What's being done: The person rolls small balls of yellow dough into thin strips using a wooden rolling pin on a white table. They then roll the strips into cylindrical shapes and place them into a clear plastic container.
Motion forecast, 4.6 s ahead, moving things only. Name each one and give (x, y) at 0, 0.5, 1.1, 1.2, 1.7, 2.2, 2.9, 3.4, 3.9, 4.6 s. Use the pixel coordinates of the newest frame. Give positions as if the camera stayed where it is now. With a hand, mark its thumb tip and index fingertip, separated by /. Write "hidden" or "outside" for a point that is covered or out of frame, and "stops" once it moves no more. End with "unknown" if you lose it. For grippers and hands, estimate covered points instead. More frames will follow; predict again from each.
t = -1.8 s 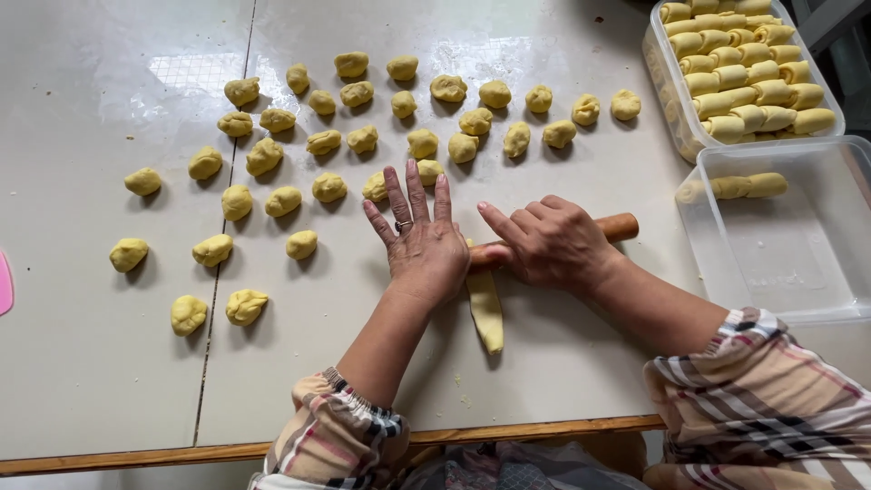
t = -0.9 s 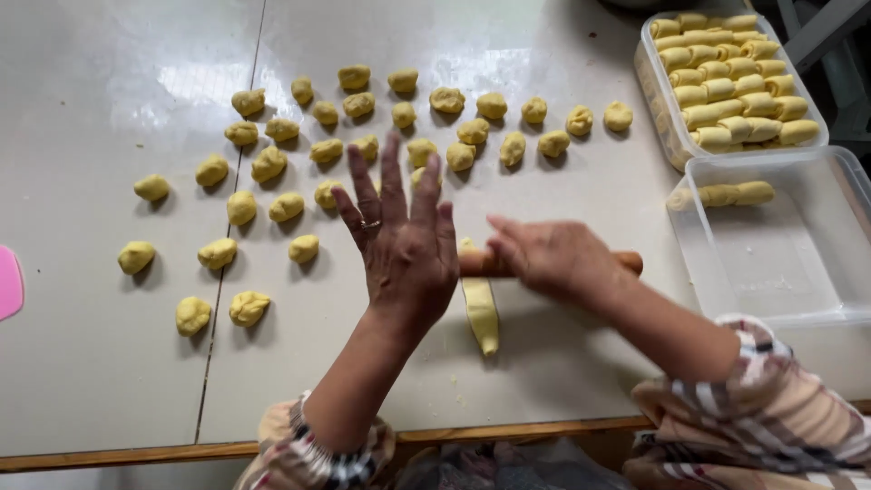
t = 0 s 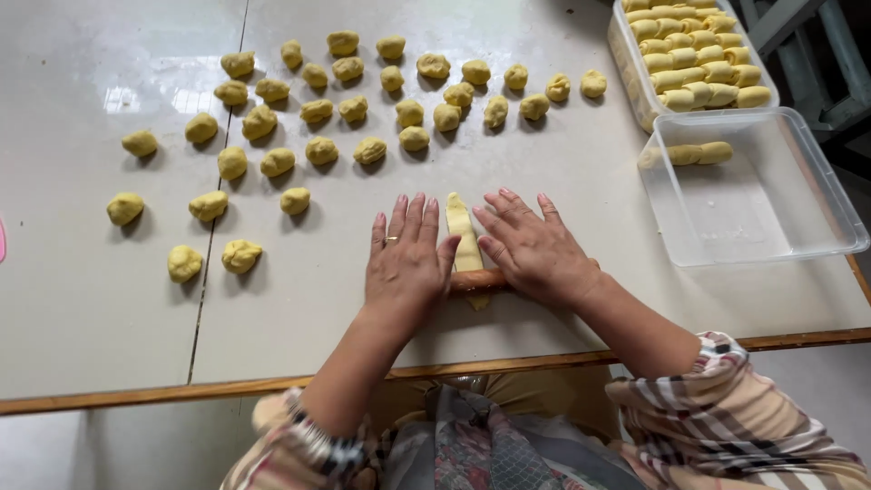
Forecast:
wooden rolling pin: (493, 279) (503, 310) (513, 271) (499, 274) (486, 237) (477, 219) (469, 194) (469, 193) (482, 236) (489, 267)
yellow dough piece: (467, 250) (468, 259) (472, 270) (472, 268) (469, 267) (469, 264) stops
left hand: (460, 239)/(433, 205) (496, 343)/(449, 270) (477, 299)/(451, 233) (480, 287)/(448, 230) (439, 209)/(416, 177) (438, 205)/(425, 135) (403, 182)/(393, 113) (430, 166)/(408, 130) (456, 285)/(429, 225) (457, 283)/(432, 236)
right hand: (480, 243)/(477, 212) (488, 324)/(490, 265) (511, 280)/(494, 254) (498, 282)/(481, 255) (465, 211)/(463, 181) (461, 189)/(455, 144) (451, 166)/(449, 117) (450, 156)/(457, 106) (467, 264)/(472, 213) (485, 262)/(482, 230)

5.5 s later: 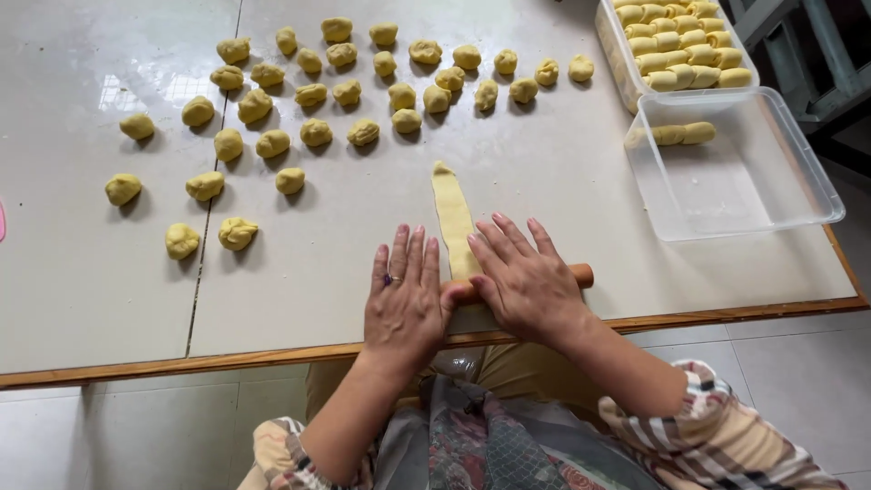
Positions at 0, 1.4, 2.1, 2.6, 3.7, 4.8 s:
wooden rolling pin: (490, 287) (454, 151) (544, 144) (566, 162) stops
yellow dough piece: (457, 241) (460, 247) (457, 236) (460, 243) (461, 252) (464, 258)
left hand: (467, 286)/(433, 242) (446, 152)/(407, 112) (403, 170)/(402, 136) (428, 175)/(433, 165) (442, 186)/(442, 183) (462, 230)/(448, 205)
right hand: (471, 279)/(471, 239) (439, 131)/(440, 82) (524, 160)/(532, 130) (466, 159)/(441, 140) (450, 193)/(450, 184) (457, 220)/(455, 211)

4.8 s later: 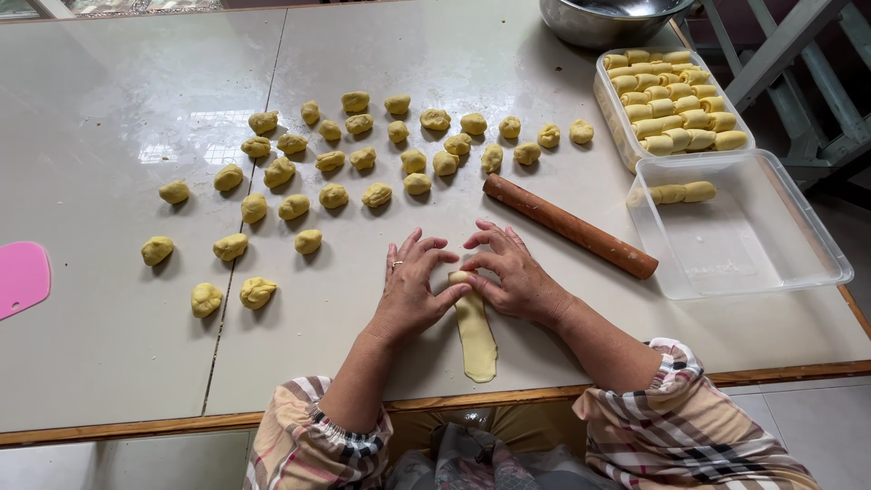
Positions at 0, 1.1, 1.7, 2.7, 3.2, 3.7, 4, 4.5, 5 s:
wooden rolling pin: (570, 226) (570, 226) (570, 226) (570, 226) (570, 226) (570, 226) (570, 226) (568, 224) (568, 303)
yellow dough piece: (472, 318) (479, 347) (484, 365) (746, 182) (719, 189) (733, 184) stops
yellow dough piece: (527, 152) (527, 152) (527, 152) (527, 152) (527, 152) (527, 152) (530, 148) (432, 305) (451, 277)
left hand: (470, 289)/(456, 265) (481, 350)/(470, 324) (494, 390)/(472, 350) (456, 359)/(416, 307) (458, 364)/(416, 310) (453, 357)/(415, 311) (444, 354)/(407, 313) (439, 343)/(408, 301) (468, 285)/(454, 256)
right hand: (465, 280)/(464, 271) (484, 350)/(477, 323) (491, 382)/(486, 355) (751, 194)/(764, 186) (727, 196)/(736, 191) (589, 139)/(571, 133) (533, 156)/(521, 152) (555, 240)/(548, 206) (559, 303)/(578, 304)

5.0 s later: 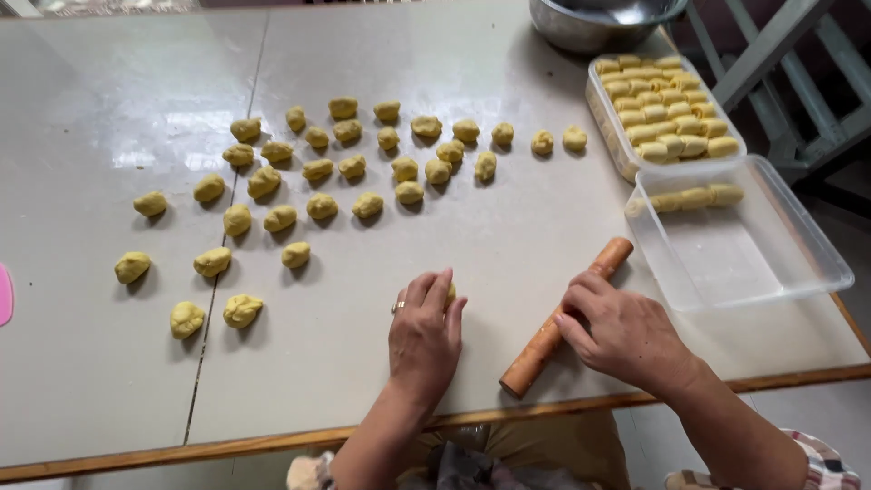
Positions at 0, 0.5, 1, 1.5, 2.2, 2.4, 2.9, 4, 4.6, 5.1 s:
wooden rolling pin: (568, 317) (559, 322) (582, 329) (587, 337) (584, 334) (586, 335) (587, 329) (507, 278) (497, 244) (491, 279)
yellow dough piece: (446, 293) (455, 300) (463, 306) (470, 312) (467, 314) (467, 315) (465, 316) (460, 303) (459, 299) (456, 293)
left hand: (465, 300)/(449, 271) (513, 325)/(473, 282) (483, 243)/(450, 208) (494, 222)/(464, 176) (532, 277)/(495, 214) (528, 270)/(490, 215) (491, 223)/(446, 178) (442, 249)/(414, 207) (440, 204)/(417, 165) (448, 213)/(427, 178)
right hand: (558, 317)/(577, 317) (541, 310)/(550, 296) (570, 326)/(551, 278) (556, 323)/(561, 275) (553, 317)/(557, 270) (557, 318)/(560, 272) (552, 317)/(546, 270) (476, 290)/(468, 247) (458, 218)/(454, 198) (456, 298)/(458, 264)

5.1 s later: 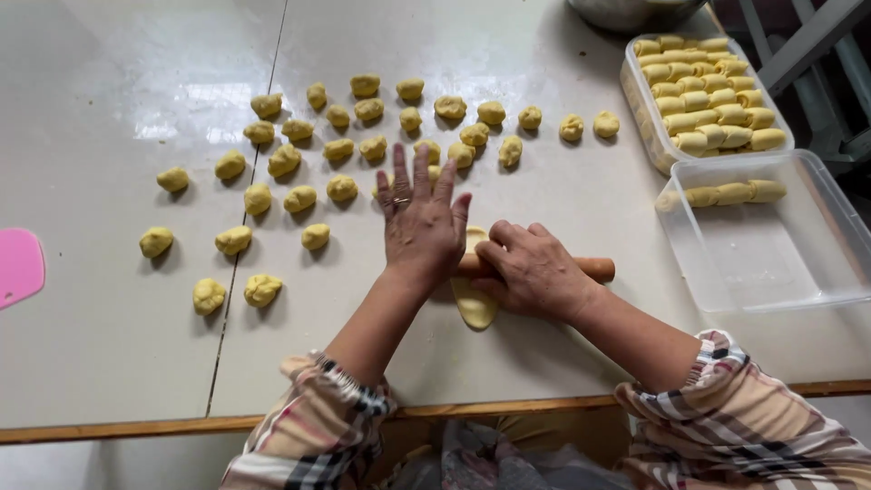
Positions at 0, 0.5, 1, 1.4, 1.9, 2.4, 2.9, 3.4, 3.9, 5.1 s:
wooden rolling pin: (512, 267) (513, 298) (515, 322) (515, 340) (527, 391) (511, 290) (501, 240) (489, 218) (486, 207) (568, 212)
yellow dough piece: (475, 279) (474, 279) (479, 290) (473, 289) (477, 307) (479, 306) (478, 306) (475, 306) (474, 297) (476, 307)
left hand: (471, 198)/(451, 160) (485, 294)/(459, 249) (474, 282)/(458, 239) (489, 297)/(460, 247) (516, 464)/(472, 354) (494, 306)/(459, 247) (475, 221)/(440, 192) (452, 187)/(420, 141) (441, 156)/(404, 111) (471, 239)/(466, 234)
right hand: (474, 284)/(478, 250) (479, 303)/(488, 257) (501, 277)/(493, 236) (481, 300)/(479, 261) (484, 423)/(493, 361) (479, 285)/(473, 237) (476, 247)/(478, 201) (465, 201)/(468, 182) (459, 172)/(489, 188) (473, 233)/(480, 232)

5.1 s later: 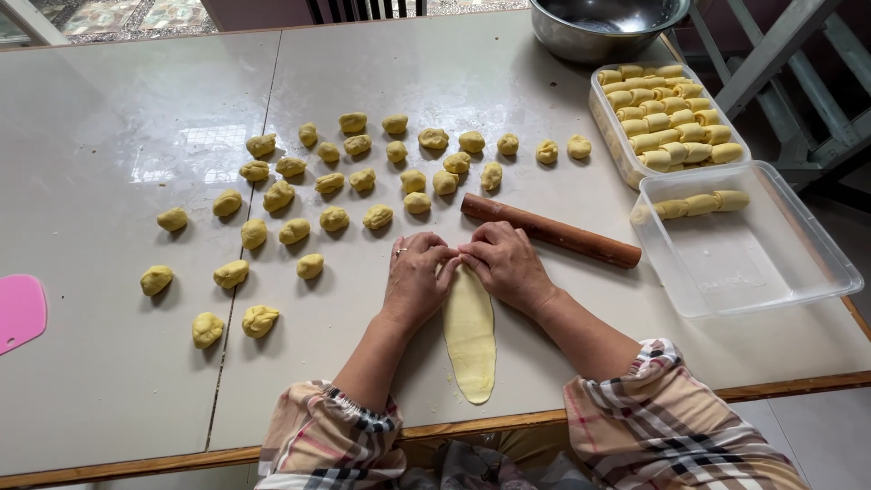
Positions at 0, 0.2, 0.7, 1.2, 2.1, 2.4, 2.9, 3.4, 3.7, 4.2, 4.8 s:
wooden rolling pin: (550, 230) (550, 230) (550, 230) (550, 230) (550, 230) (550, 230) (524, 313) (566, 272) (567, 275) (516, 321) (481, 316)
yellow dough piece: (470, 327) (469, 331) (475, 351) (468, 345) (480, 344) (473, 339) (474, 326) (470, 320) (468, 315) (472, 321) (468, 315)
left hand: (462, 262)/(457, 257) (457, 270)/(456, 265) (455, 321)/(467, 301) (367, 260)/(365, 232) (337, 337)/(303, 307) (397, 335)/(380, 305) (500, 331)/(456, 293) (470, 320)/(455, 301) (486, 331)/(450, 291) (440, 306)/(434, 266) (459, 298)/(430, 265)
right hand: (462, 256)/(469, 254) (471, 259)/(471, 253) (481, 315)/(462, 292) (415, 284)/(416, 254) (464, 356)/(479, 301) (512, 252)/(530, 207) (521, 269)/(515, 246) (552, 277)/(557, 249) (549, 282)/(549, 248) (494, 330)/(473, 304) (475, 302)/(467, 266)

